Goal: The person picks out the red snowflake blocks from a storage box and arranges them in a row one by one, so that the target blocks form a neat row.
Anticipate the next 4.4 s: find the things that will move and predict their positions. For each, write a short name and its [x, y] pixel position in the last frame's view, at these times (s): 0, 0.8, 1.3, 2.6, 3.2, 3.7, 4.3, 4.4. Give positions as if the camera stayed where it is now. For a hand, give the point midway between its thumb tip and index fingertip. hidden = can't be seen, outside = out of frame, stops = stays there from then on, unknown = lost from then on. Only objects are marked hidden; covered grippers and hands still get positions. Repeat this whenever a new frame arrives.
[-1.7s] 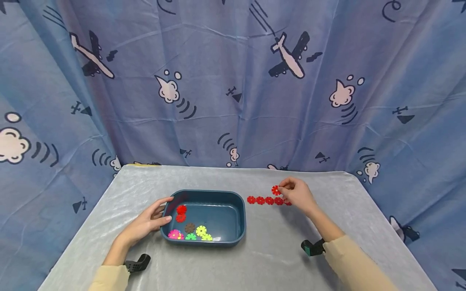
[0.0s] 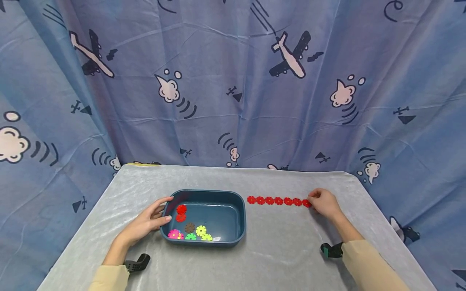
right hand: [316, 198] [281, 188] [253, 187] [200, 200] [188, 212] [187, 218] [190, 219] [191, 219]

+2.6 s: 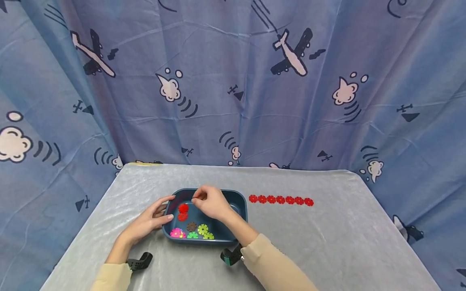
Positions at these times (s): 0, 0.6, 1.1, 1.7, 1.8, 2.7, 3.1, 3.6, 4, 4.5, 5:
red snowflake block: [183, 217] [183, 217] [183, 217] [182, 219] [182, 219] [184, 216] [186, 212] [195, 208] [211, 199] [238, 193] [260, 195]
right hand: [201, 199] [190, 211] [189, 217] [192, 218] [192, 218] [196, 214] [196, 212] [204, 207] [220, 199] [247, 194] [269, 195]

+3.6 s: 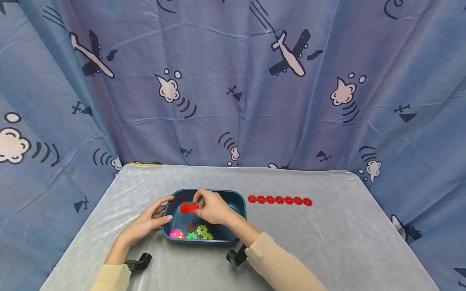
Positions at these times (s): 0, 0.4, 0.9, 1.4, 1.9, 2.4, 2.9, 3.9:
red snowflake block: [194, 209] [210, 199] [237, 194] [259, 195] [284, 196] [309, 195] [317, 202] hidden
right hand: [203, 207] [219, 199] [246, 194] [268, 195] [294, 196] [319, 194] [327, 200] [309, 190]

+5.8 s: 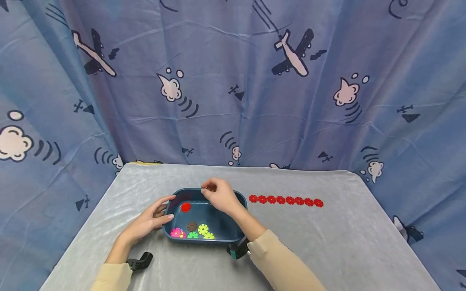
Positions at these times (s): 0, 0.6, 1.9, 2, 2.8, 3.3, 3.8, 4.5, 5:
red snowflake block: [186, 207] [186, 207] [186, 211] [187, 211] [198, 208] [214, 202] [252, 190] [306, 187] [326, 197]
right hand: [210, 189] [193, 199] [195, 211] [196, 211] [206, 206] [224, 200] [262, 189] [314, 185] [335, 196]

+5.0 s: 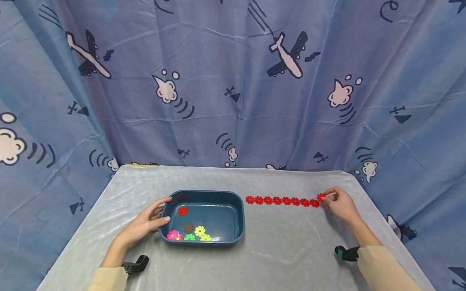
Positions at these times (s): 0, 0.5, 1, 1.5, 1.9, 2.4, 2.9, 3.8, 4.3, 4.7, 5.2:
right hand: [330, 196] [335, 202] [329, 195] [304, 185] [279, 182] [253, 183] [226, 187] [195, 197] [191, 205] [190, 210] [192, 214]

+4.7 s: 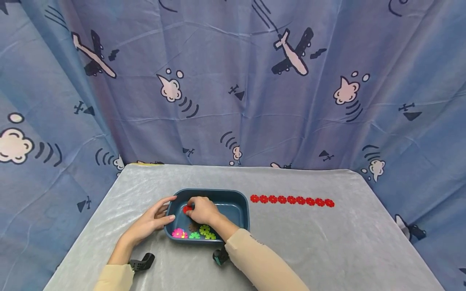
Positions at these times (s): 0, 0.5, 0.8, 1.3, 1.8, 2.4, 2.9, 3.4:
red snowflake block: [187, 210] [188, 214] [190, 214] [196, 213] [211, 207] [253, 197] [294, 190] [329, 193]
right hand: [195, 209] [196, 213] [198, 213] [203, 212] [219, 206] [262, 196] [304, 190] [337, 192]

